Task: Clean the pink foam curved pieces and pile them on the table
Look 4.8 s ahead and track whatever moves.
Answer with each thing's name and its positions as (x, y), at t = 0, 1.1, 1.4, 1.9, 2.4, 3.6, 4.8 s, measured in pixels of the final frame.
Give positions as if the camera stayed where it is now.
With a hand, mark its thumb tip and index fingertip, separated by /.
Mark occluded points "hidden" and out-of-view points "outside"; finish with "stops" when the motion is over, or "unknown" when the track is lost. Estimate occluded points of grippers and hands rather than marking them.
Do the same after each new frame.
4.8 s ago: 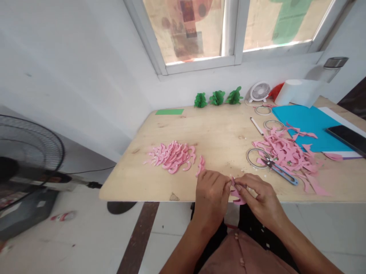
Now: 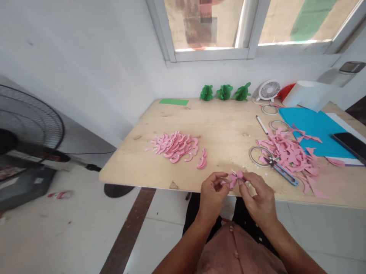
pink foam curved piece: hidden hidden hidden hidden hidden (216, 173) (224, 184)
left hand: (233, 186)/(229, 177) (199, 163)/(201, 165) (198, 163)/(200, 165) (197, 161)/(201, 164) (194, 160)/(199, 161) (212, 177)/(213, 176) (215, 189)/(222, 194)
right hand: (242, 182)/(237, 179) (237, 178)/(235, 179) (237, 177)/(234, 178) (236, 178)/(233, 178) (235, 178)/(232, 179) (231, 173)/(230, 174) (233, 179)/(231, 178)

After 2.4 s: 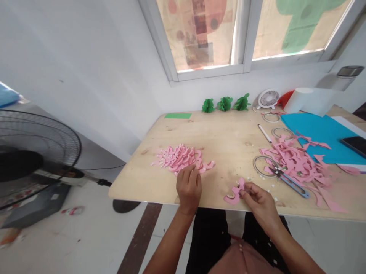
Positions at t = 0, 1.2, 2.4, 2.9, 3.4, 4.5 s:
pink foam curved piece: hidden (220, 186) (228, 197) (228, 200) (227, 200) (233, 201)
left hand: (197, 173)/(202, 174) (215, 191)/(216, 190) (219, 204)/(227, 208) (217, 206)/(229, 202) (229, 192)/(228, 196) (228, 198)/(228, 198)
right hand: (240, 191)/(237, 191) (235, 185)/(234, 186) (236, 192)/(235, 191) (235, 190)/(232, 189) (233, 195)/(232, 196) (236, 194)/(232, 190)

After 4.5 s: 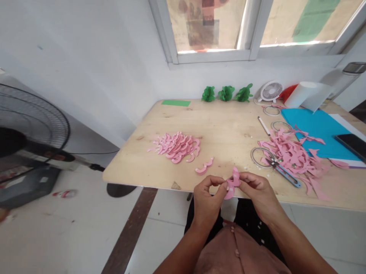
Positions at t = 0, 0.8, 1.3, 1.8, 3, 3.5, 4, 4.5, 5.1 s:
pink foam curved piece: (233, 183) (232, 185) (231, 185) (229, 184) (232, 189) (232, 192) (232, 193) (232, 195) (232, 196)
pink foam curved piece: (230, 188) (229, 189) (229, 189) (228, 188) (231, 192) (231, 194) (231, 195) (231, 197) (232, 198)
left hand: (226, 185)/(225, 185) (225, 183)/(224, 187) (225, 184)/(223, 185) (225, 183)/(224, 176) (227, 189)/(229, 182) (227, 189)/(227, 180) (231, 184)/(231, 174) (230, 184)/(231, 176) (233, 185)/(233, 177)
right hand: (234, 181)/(230, 178) (231, 184)/(230, 178) (233, 184)/(229, 180) (231, 180)/(226, 178) (236, 180)/(229, 183) (238, 183)/(231, 186) (237, 187)/(229, 190) (237, 186)/(230, 192) (235, 190)/(234, 196)

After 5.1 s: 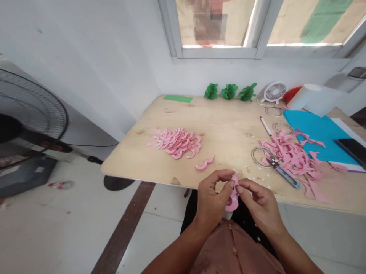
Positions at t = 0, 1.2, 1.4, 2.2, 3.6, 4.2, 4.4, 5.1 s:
left hand: (235, 183)/(235, 175) (235, 177)/(235, 186) (231, 176)/(234, 177) (233, 193)/(234, 196) (229, 189)/(229, 189) (235, 192)/(232, 189) (234, 190)/(233, 189) (232, 189)/(230, 189)
right hand: (236, 187)/(234, 194) (236, 190)/(232, 196) (239, 187)/(232, 191) (238, 188)/(234, 194) (236, 186)/(228, 187) (237, 187)/(231, 194) (238, 187)/(232, 196) (236, 187)/(228, 193)

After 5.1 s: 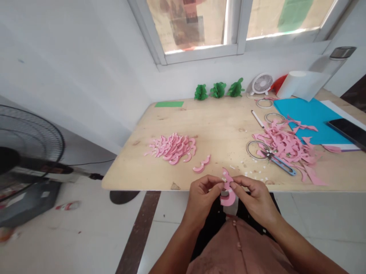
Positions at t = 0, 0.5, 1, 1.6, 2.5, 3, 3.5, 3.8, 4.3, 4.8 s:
pink foam curved piece: (228, 190) (228, 191) (230, 194) (233, 199) (233, 195) (234, 196) (234, 196) (234, 197) (237, 194) (237, 192)
pink foam curved piece: (228, 192) (228, 193) (230, 196) (233, 200) (233, 197) (234, 198) (234, 198) (234, 198) (237, 196) (237, 193)
left hand: (227, 186)/(225, 186) (225, 186)/(225, 188) (229, 188)/(227, 192) (228, 182)/(230, 184) (223, 178)/(225, 174) (228, 181)/(232, 181) (228, 181)/(231, 184) (226, 180)/(230, 184) (223, 175)/(225, 175) (226, 172)/(229, 171)
right hand: (230, 184)/(224, 190) (229, 183)/(224, 185) (231, 182)/(226, 187) (233, 185)/(227, 191) (232, 178)/(228, 186) (232, 182)/(230, 192) (233, 184)/(229, 193) (233, 184)/(227, 189) (236, 180)/(232, 185) (237, 177)/(230, 182)

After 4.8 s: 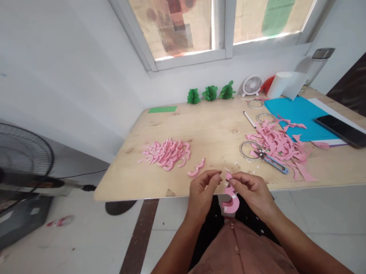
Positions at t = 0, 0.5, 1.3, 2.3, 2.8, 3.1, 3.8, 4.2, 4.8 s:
pink foam curved piece: (231, 194) (230, 194) (230, 194) (222, 179) (222, 175) stops
pink foam curved piece: (231, 196) (230, 196) (230, 195) (223, 182) (223, 179) stops
left hand: (219, 175)/(222, 174) (225, 179)/(228, 179) (227, 181)/(229, 178) (218, 182)/(219, 184) (218, 182)/(221, 185) (219, 184)/(221, 186) (220, 184)/(221, 186) (219, 185)/(221, 187) (218, 185)/(221, 184)
right hand: (230, 180)/(224, 184) (229, 181)/(223, 184) (230, 179)/(226, 185) (235, 184)/(231, 183) (227, 186)/(224, 191) (227, 185)/(227, 192) (226, 185)/(225, 192) (228, 185)/(226, 192) (228, 185)/(225, 189)

